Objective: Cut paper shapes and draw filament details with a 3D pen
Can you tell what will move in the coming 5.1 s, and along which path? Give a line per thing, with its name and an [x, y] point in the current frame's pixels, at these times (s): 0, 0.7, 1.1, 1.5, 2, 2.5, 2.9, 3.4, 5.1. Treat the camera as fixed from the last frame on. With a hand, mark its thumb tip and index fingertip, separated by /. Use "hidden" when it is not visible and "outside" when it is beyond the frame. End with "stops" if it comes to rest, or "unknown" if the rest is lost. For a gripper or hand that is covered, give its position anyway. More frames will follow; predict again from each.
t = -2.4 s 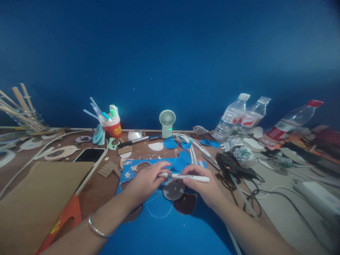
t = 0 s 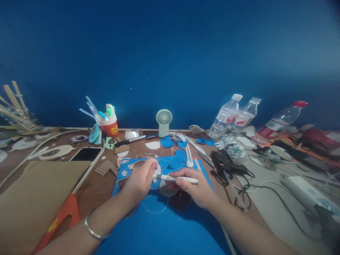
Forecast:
white marker pen: [177, 178] [193, 179] [233, 186] [218, 202] [212, 159] [208, 165] [211, 166] [206, 174] [203, 180]
red paper with gold characters: [61, 220] [61, 220] [61, 220] [61, 220] [61, 220] [61, 220] [69, 215] hidden [163, 208]
left hand: [155, 164]/[156, 171] [148, 158]/[148, 160] [140, 155]/[149, 156] [123, 173]/[138, 156] [123, 182]/[139, 163] [131, 184]/[144, 168] [61, 204]/[84, 198] unknown
right hand: [177, 181]/[172, 179] [195, 177]/[189, 177] [209, 167]/[202, 164] [202, 186]/[199, 167] [196, 160]/[196, 148] [190, 169]/[190, 155] [191, 170]/[191, 155] [196, 168]/[196, 162] [228, 186]/[222, 185]

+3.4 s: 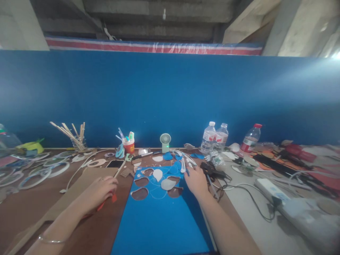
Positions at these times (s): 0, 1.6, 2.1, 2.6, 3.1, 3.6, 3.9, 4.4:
red paper with gold characters: hidden [162, 182] [166, 179] [165, 177] [157, 174] [156, 172] [154, 172] [156, 176]
black-handled scissors: hidden [205, 185] [206, 182] [210, 185] [215, 189] [199, 180] [177, 169] [175, 172]
right hand: [187, 171]/[188, 168] [209, 184]/[207, 185] [208, 185]/[210, 185] unknown

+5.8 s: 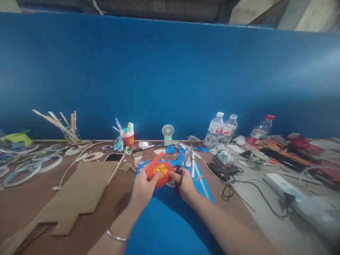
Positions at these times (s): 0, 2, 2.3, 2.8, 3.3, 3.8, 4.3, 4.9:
black-handled scissors: [182, 168] [171, 178] [171, 177] [171, 175] [173, 175] [185, 167] [181, 167] [186, 166]
left hand: [160, 172]/[156, 165] [159, 169]/[159, 168] [159, 169]/[161, 170] [160, 170]/[162, 169] [158, 168]/[159, 168] [165, 176]/[159, 165] [155, 170]/[148, 160] [157, 170]/[150, 161]
right hand: [169, 172]/[174, 175] [167, 178]/[166, 174] [169, 178]/[167, 178] [170, 179]/[170, 180] [168, 177]/[167, 175] [177, 166]/[176, 169] [170, 168]/[170, 168] [174, 165]/[175, 170]

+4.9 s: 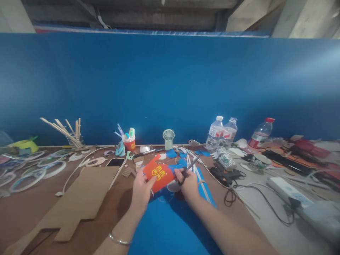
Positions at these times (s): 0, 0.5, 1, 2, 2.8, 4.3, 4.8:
red paper with gold characters: [158, 174] [154, 171] [156, 172] [148, 162] [159, 156] [161, 161] [161, 161]
black-handled scissors: [186, 171] [188, 172] [185, 170] hidden [175, 179] stops
left hand: [158, 175]/[152, 165] [153, 173]/[146, 164] [154, 173]/[148, 163] [154, 171]/[154, 171] [167, 164]/[167, 169] [168, 168]/[167, 174] unknown
right hand: [175, 169]/[176, 175] [181, 164]/[179, 165] [175, 170]/[174, 170] unknown

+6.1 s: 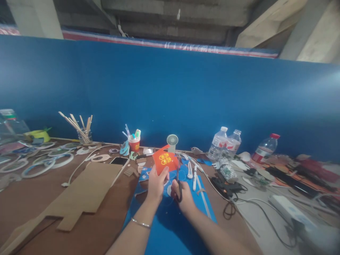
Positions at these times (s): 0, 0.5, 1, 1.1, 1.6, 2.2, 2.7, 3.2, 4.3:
left hand: [168, 167]/[165, 168] [164, 165]/[161, 164] [163, 164]/[161, 160] [163, 164]/[161, 158] [163, 164]/[157, 155] [162, 165]/[158, 157] [164, 166]/[161, 158] [164, 165]/[161, 157] [160, 163]/[158, 154]

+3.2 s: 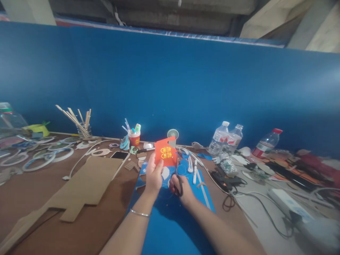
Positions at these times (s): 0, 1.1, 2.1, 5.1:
left hand: [164, 159]/[161, 151] [161, 157]/[157, 149] [166, 160]/[163, 164] [164, 159]/[159, 169]

